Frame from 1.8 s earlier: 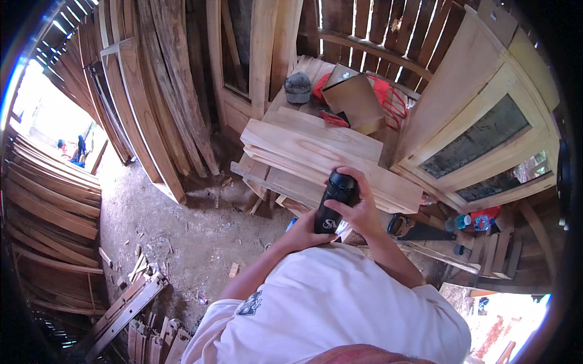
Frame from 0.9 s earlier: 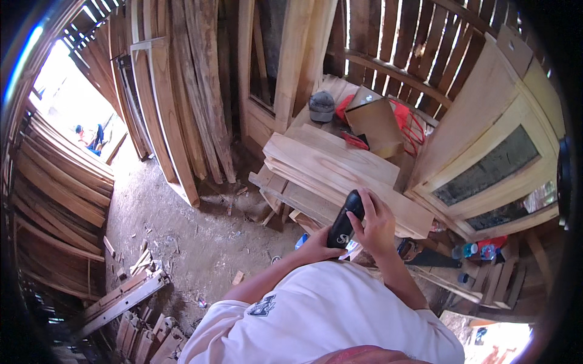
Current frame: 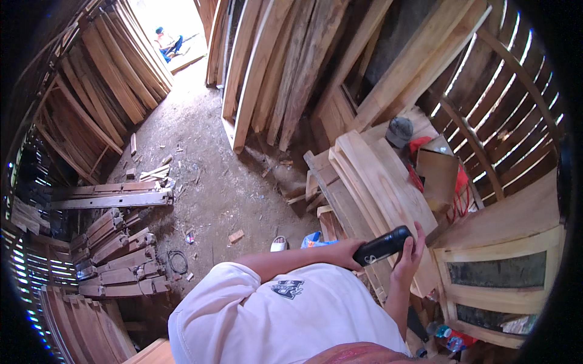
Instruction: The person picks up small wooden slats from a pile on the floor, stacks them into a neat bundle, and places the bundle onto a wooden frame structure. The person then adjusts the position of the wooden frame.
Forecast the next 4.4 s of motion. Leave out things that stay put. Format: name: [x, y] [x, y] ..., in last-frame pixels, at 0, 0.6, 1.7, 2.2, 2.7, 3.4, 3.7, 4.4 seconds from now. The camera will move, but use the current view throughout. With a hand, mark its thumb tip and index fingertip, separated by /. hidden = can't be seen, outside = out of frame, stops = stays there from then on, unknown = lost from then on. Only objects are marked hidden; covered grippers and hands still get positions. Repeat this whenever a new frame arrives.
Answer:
black bottle: [383, 247] [461, 238] [429, 218] [435, 222] stops
left hand: [363, 270]/[369, 249] [314, 245]/[310, 233] [238, 289]/[235, 292] [246, 262]/[243, 268] [316, 209]/[317, 216] [290, 242]/[285, 243] [302, 211]/[302, 216] [270, 272]/[263, 274]
right hand: [409, 236]/[415, 221] [462, 241]/[480, 235] [425, 220]/[437, 208] [430, 233]/[437, 225] [358, 322]/[362, 324] [346, 331]/[346, 333] [365, 320]/[363, 323] [370, 320]/[367, 323]

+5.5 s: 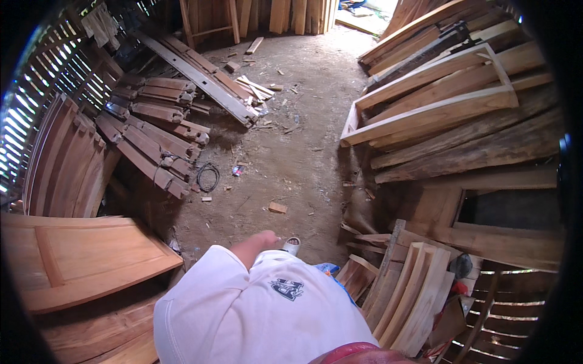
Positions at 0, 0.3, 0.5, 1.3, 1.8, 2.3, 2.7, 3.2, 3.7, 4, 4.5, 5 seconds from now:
left hand: [281, 241]/[272, 243] [261, 233]/[254, 236] [267, 227]/[259, 230] [253, 194]/[249, 203] [250, 115]/[250, 125] [248, 125]/[250, 132] [272, 85]/[273, 91] [263, 81]/[261, 85] [255, 80]/[250, 84] [260, 81]/[256, 86] stops
right hand: [353, 294]/[350, 298] [361, 281]/[358, 285] [364, 260]/[362, 265] [344, 117]/[343, 119] [352, 113]/[352, 117] [341, 91]/[343, 93] [295, 49]/[297, 51] [274, 93]/[277, 94] [257, 97]/[261, 93] stops

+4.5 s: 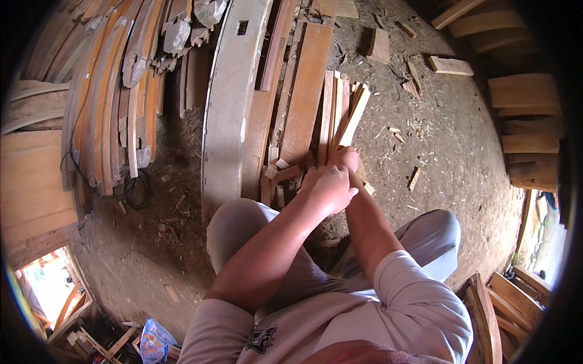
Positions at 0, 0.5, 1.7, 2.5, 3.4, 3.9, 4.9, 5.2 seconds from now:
bundle of small wooden slats: [340, 132] [338, 135] [334, 129] [295, 121] [283, 133] [277, 128] [283, 122] [285, 121]
left hand: [353, 190]/[336, 178] [359, 192]/[343, 178] [336, 100]/[298, 98] [307, 97]/[307, 104] [272, 74]/[279, 101] [280, 89]/[275, 97] [302, 100]/[292, 108] [306, 101]/[298, 109]
right hand: [330, 150]/[344, 153] [338, 154]/[354, 153] [342, 136]/[336, 126] [319, 137]/[315, 138] [314, 128]/[316, 120] [325, 123]/[328, 130] [321, 135]/[326, 133] [323, 134]/[330, 135]

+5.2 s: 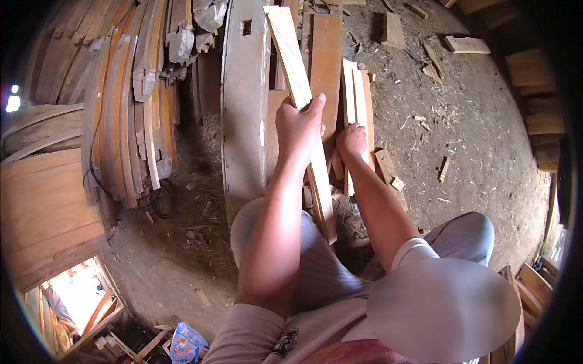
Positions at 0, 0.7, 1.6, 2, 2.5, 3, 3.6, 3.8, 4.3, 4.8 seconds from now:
bundle of small wooden slats: [303, 120] [316, 118] [309, 106] [305, 103] [308, 110] [320, 107] [320, 108] [321, 107] [323, 108] [370, 101]
left hand: [323, 97]/[315, 107] [337, 98]/[328, 108] [285, 75]/[308, 94] [307, 77]/[304, 87] [319, 95]/[309, 98] [335, 98]/[326, 98] [333, 101]/[323, 101] [335, 100]/[324, 100] [334, 100]/[322, 98] [368, 75]/[355, 96]
right hand: [347, 129]/[355, 129] [345, 133]/[355, 131] [330, 113]/[334, 122] [320, 129]/[324, 115] [362, 135]/[375, 137] [350, 130]/[368, 133] [342, 133]/[361, 130] [342, 134]/[356, 131] [355, 131]/[363, 130] [384, 124]/[379, 114]

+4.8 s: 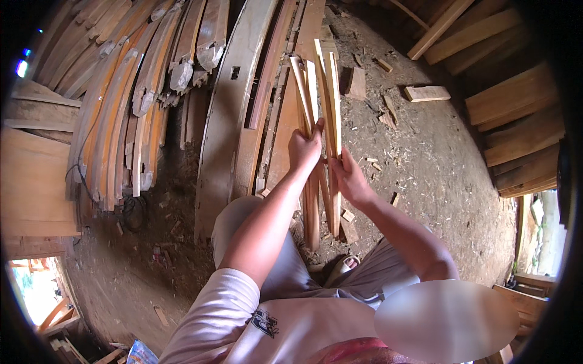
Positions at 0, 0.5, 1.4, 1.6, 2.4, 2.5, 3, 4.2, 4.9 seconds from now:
bundle of small wooden slats: [321, 141] [323, 148] [322, 148] [316, 148] [317, 148] [317, 146] [315, 148] [321, 151] [302, 156]
left hand: [319, 121]/[309, 137] [318, 120]/[316, 130] [323, 169]/[320, 147] [327, 169]/[321, 144] [325, 160]/[321, 142] [324, 159]/[320, 141] [324, 162]/[323, 148] [326, 168]/[320, 140] [320, 173]/[319, 153]
right hand: [331, 160]/[327, 152] [330, 156]/[331, 142] [310, 176]/[311, 161] [308, 177]/[309, 158] [308, 178]/[312, 152] [308, 177]/[313, 152] [311, 180]/[311, 160] [308, 179]/[309, 163] [301, 186]/[306, 172]

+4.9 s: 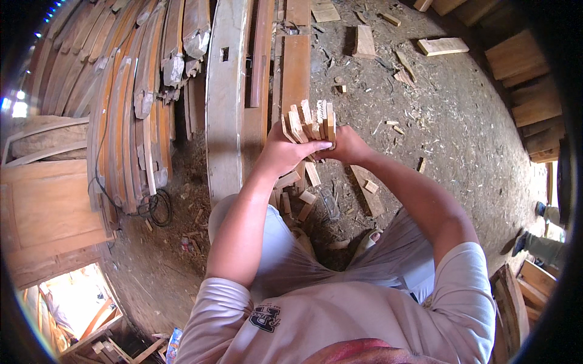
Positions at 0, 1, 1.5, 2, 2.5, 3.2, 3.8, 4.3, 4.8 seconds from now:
bundle of small wooden slats: [310, 128] [369, 129] [271, 145] [283, 161] [284, 163] [260, 174] [256, 171] [257, 177] [252, 186]
left hand: [328, 145]/[325, 123] [373, 145]/[362, 123] [300, 156]/[268, 130] [300, 175]/[282, 143] [290, 174]/[257, 127] [271, 167]/[258, 145] [259, 172]/[243, 150] [260, 179]/[242, 155] [259, 177]/[244, 156]
right hand: [316, 160]/[320, 144] [340, 144]/[333, 127] [277, 162]/[284, 125] [279, 173]/[279, 135] [283, 169]/[284, 141] [300, 166]/[306, 130] [311, 140]/[292, 138] [304, 142]/[285, 144] [296, 157]/[298, 127]

